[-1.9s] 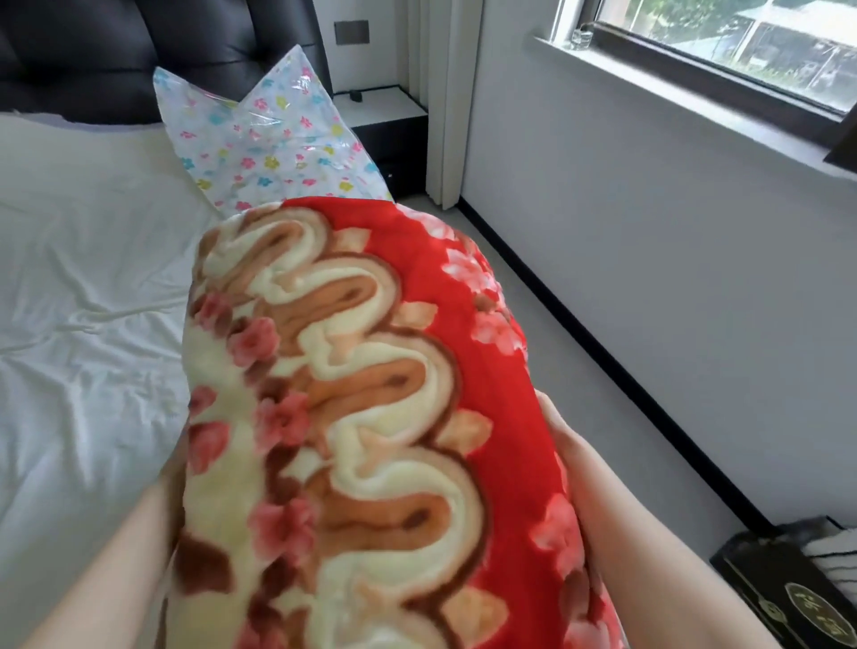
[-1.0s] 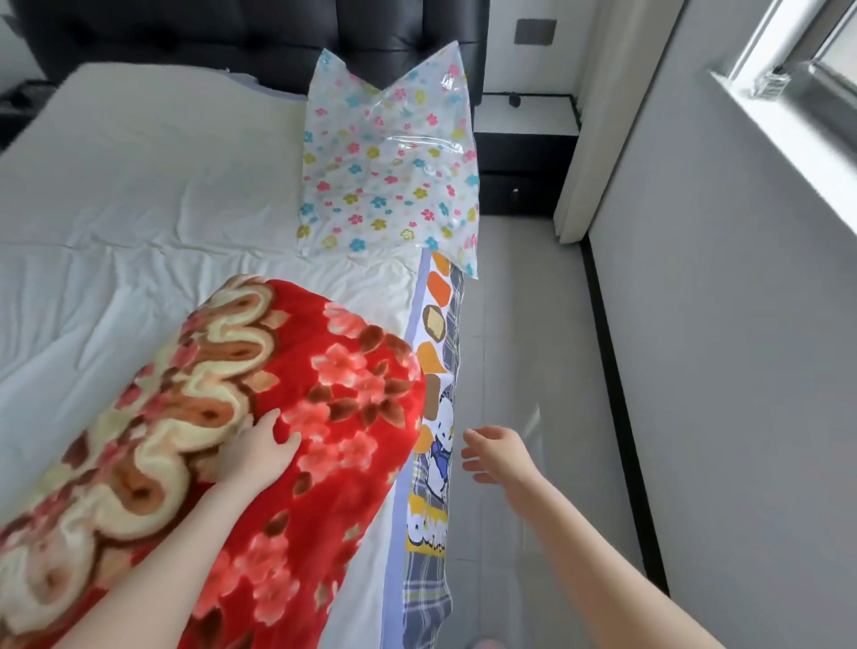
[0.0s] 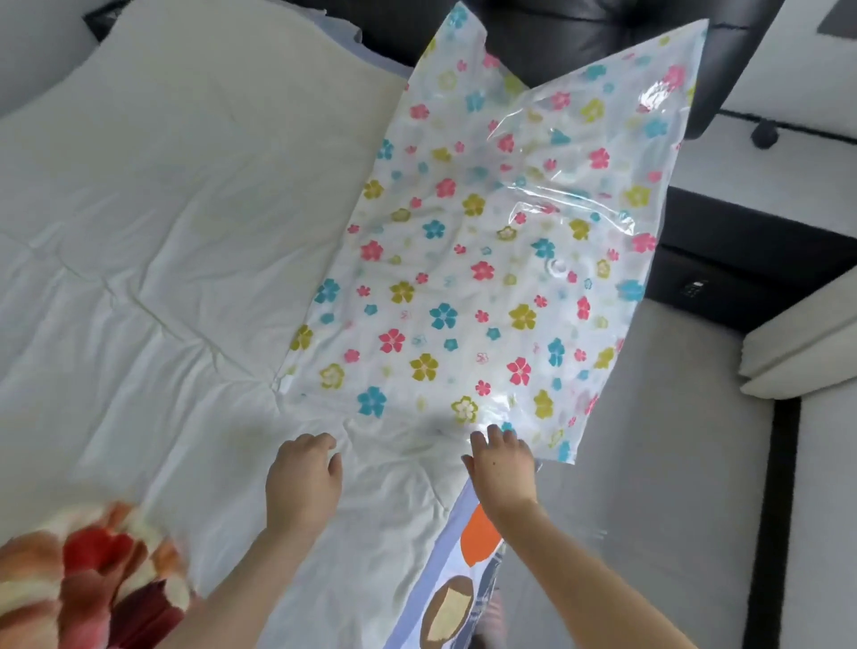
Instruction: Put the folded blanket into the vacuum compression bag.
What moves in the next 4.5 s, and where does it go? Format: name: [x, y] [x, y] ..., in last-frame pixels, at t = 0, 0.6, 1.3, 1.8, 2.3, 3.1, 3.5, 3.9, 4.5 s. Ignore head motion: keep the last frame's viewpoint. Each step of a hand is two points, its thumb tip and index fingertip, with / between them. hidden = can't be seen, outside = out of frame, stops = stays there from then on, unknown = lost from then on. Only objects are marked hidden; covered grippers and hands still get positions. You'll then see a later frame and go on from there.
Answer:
flower-print vacuum bag: [489, 254] [489, 244] [428, 255] [405, 263] [355, 284] [402, 324] [322, 263] [210, 174] [169, 219]
left hand: [330, 474]/[331, 462] [377, 388]/[386, 397] [230, 390]/[244, 417] [121, 434]/[107, 445] [258, 494]/[285, 490] [51, 117]/[106, 148] outside outside [14, 336]/[45, 301]
right hand: [469, 497]/[483, 472] [426, 425]/[419, 399] [310, 346]/[306, 365] outside outside [473, 429]/[500, 477] [448, 240]/[452, 239] [376, 82]/[405, 81] [237, 258]/[226, 235]

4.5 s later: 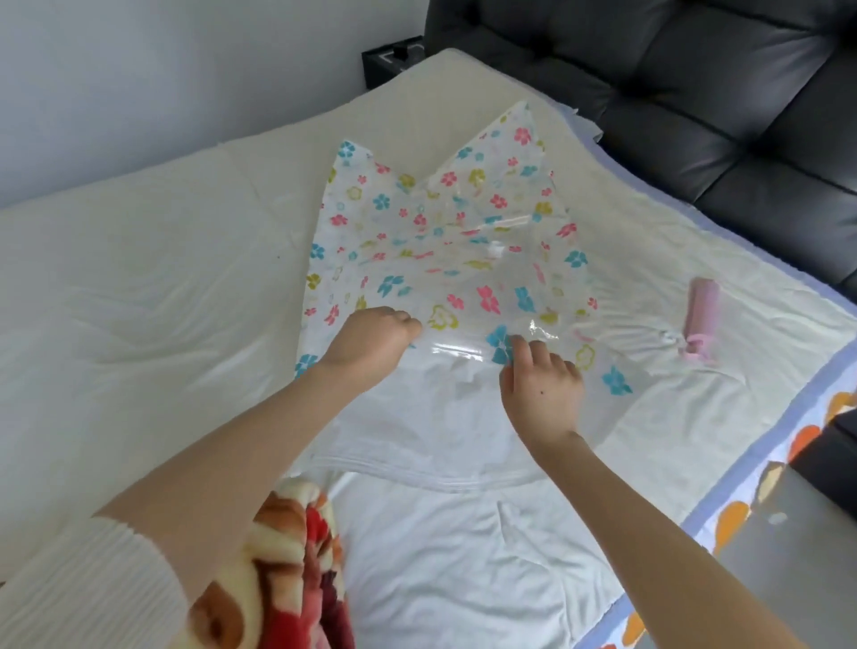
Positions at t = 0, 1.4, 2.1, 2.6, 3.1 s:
red floral blanket: [274, 582] outside outside outside outside
flower-print vacuum bag: [449, 294] [403, 391] stops
left hand: [355, 370]/[385, 355] outside outside unknown
right hand: [521, 370]/[520, 349] outside outside outside outside

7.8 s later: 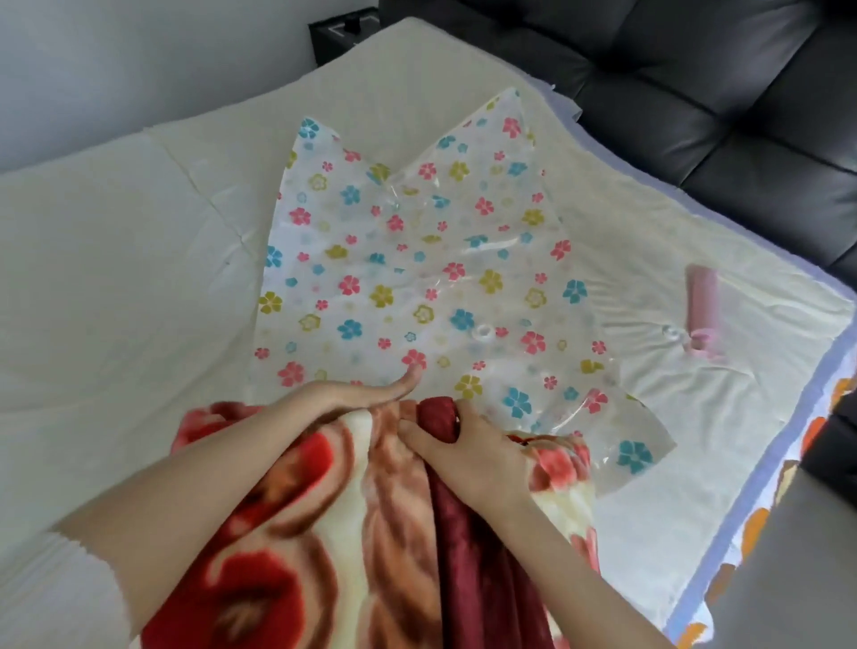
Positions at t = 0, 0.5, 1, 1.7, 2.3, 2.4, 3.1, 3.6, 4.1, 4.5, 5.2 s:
red floral blanket: [375, 542] [375, 531] [397, 542] [410, 631] [436, 636] [425, 616] [412, 479] [411, 433] [411, 433] [411, 433] [397, 489]
flower-print vacuum bag: [428, 281] [428, 281] [435, 288] [453, 283] [510, 287] [515, 287] [486, 265] [487, 213] [418, 222] [399, 232] [417, 247]
left hand: [435, 365]/[402, 403] [400, 477]/[392, 450] [435, 495]/[419, 467] [504, 539]/[450, 526] [547, 560]/[470, 457] [525, 511]/[454, 420] [460, 391]/[436, 364] [501, 262]/[452, 264] [392, 251]/[387, 241] [315, 312]/[305, 329] [377, 327]/[392, 324]
right hand: [400, 420]/[437, 422] [557, 430]/[549, 405] [598, 406]/[596, 413] [653, 391]/[647, 392] [660, 370]/[654, 371] [667, 357]/[655, 355] [588, 334]/[570, 328] [601, 103]/[591, 100] [517, 269]/[524, 273] [490, 340]/[490, 352] [535, 466]/[521, 457]

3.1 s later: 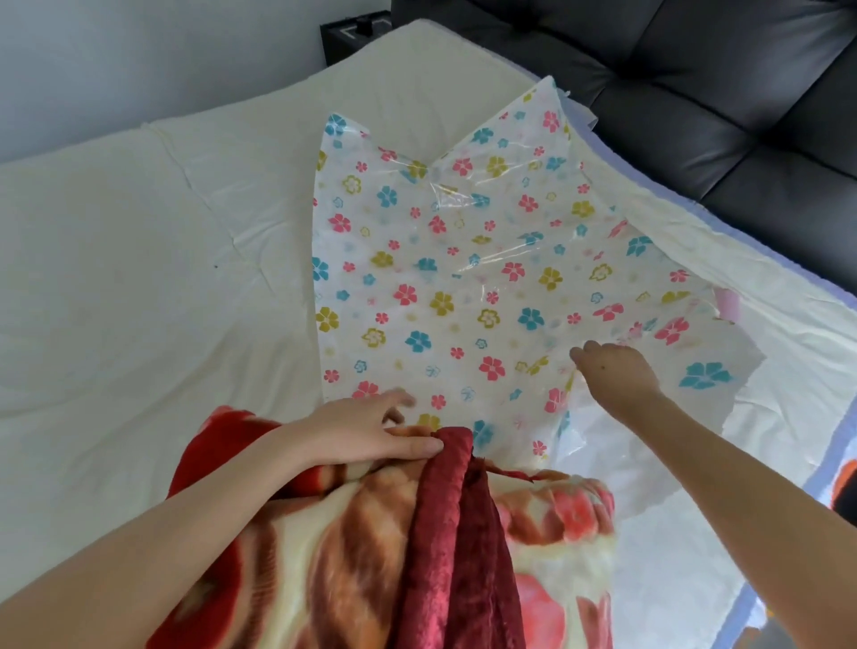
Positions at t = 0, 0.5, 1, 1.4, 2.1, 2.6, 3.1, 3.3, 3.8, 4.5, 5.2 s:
red floral blanket: [388, 549] [391, 488] [391, 488] [391, 488] [377, 543] [313, 538] [308, 567] stops
flower-print vacuum bag: [489, 288] [492, 228] [413, 236] [392, 246] [413, 262] [471, 291] [462, 280] [459, 285] [412, 310] [376, 320] [337, 331]
left hand: [450, 443]/[428, 397] [505, 287]/[450, 285] [385, 267]/[380, 255] [296, 331]/[283, 350] [365, 350]/[383, 347] [383, 404]/[379, 411] [315, 387]/[370, 349] [292, 373]/[326, 354] [196, 422]/[238, 416] [196, 420]/[208, 409] [127, 448]/[140, 433]
right hand: [602, 366]/[581, 358] [629, 108]/[617, 104] [524, 292]/[531, 297] [491, 370]/[490, 384] [538, 527]/[521, 516] [520, 468]/[518, 447] [475, 460]/[498, 408] [471, 456]/[450, 418] [459, 593]/[411, 538] [210, 502]/[228, 478] [204, 514]/[183, 505]

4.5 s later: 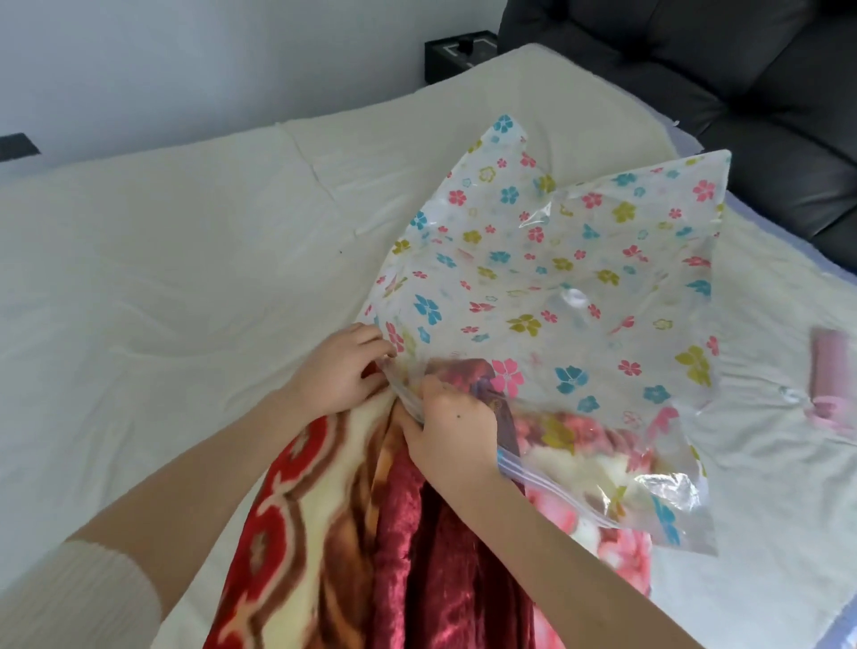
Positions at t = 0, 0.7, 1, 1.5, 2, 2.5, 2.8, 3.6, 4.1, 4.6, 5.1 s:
red floral blanket: [422, 535] [422, 535] [422, 535] [451, 504] [430, 508] [401, 550] [401, 550] [532, 602] [531, 581] [507, 614] [460, 648]
flower-print vacuum bag: [556, 308] [514, 313] [472, 312] [468, 305] [450, 302] [465, 296] [484, 347] [589, 355] [605, 366] [654, 418] [643, 448]
left hand: [382, 371]/[383, 365] [294, 391]/[306, 380] [305, 382]/[310, 380] [376, 380]/[370, 382] [333, 455]/[329, 456] [355, 390]/[355, 393] [296, 512]/[314, 502] [587, 583]/[569, 525] [646, 602]/[640, 543] outside/[663, 628] outside
right hand: [400, 435]/[423, 417] [389, 445]/[384, 432] [351, 391]/[360, 398] [393, 451]/[427, 458] [405, 441]/[420, 429] [560, 411]/[550, 398] [572, 541]/[555, 542] [691, 623]/[688, 577] [642, 550]/[635, 556] outside outside

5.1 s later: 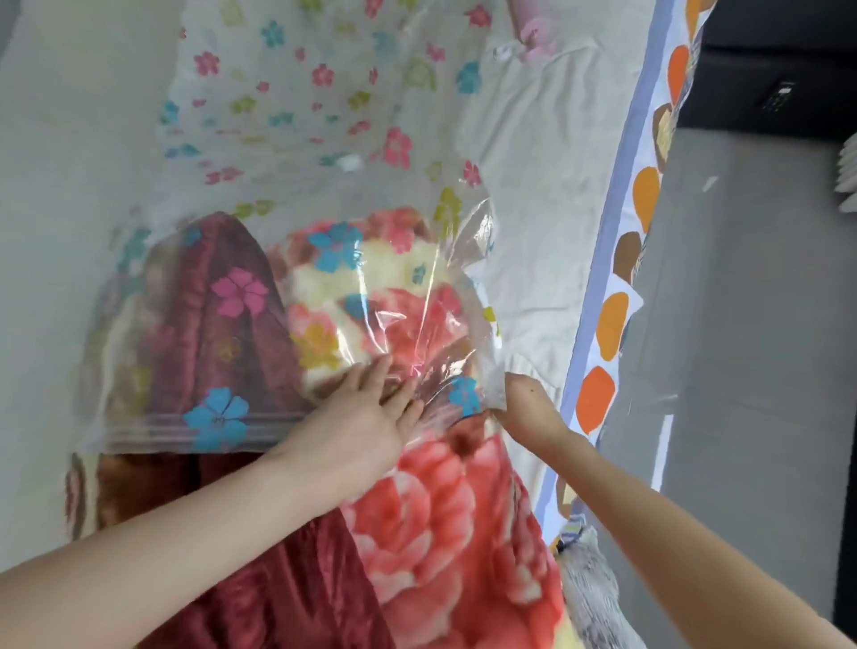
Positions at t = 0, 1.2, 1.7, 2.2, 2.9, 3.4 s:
red floral blanket: [308, 462] [332, 499] stops
flower-print vacuum bag: [308, 201] [176, 226] [126, 221] [36, 372] [21, 425] outside
left hand: [394, 418]/[422, 378] [150, 405]/[158, 406] [138, 369]/[155, 382] [113, 589]/[145, 587] [135, 628]/[164, 638] [205, 399]/[218, 369]
right hand: [485, 402]/[489, 400] [160, 403]/[120, 415] [127, 393]/[176, 390] [110, 613]/[156, 614] outside [456, 326]/[458, 301]

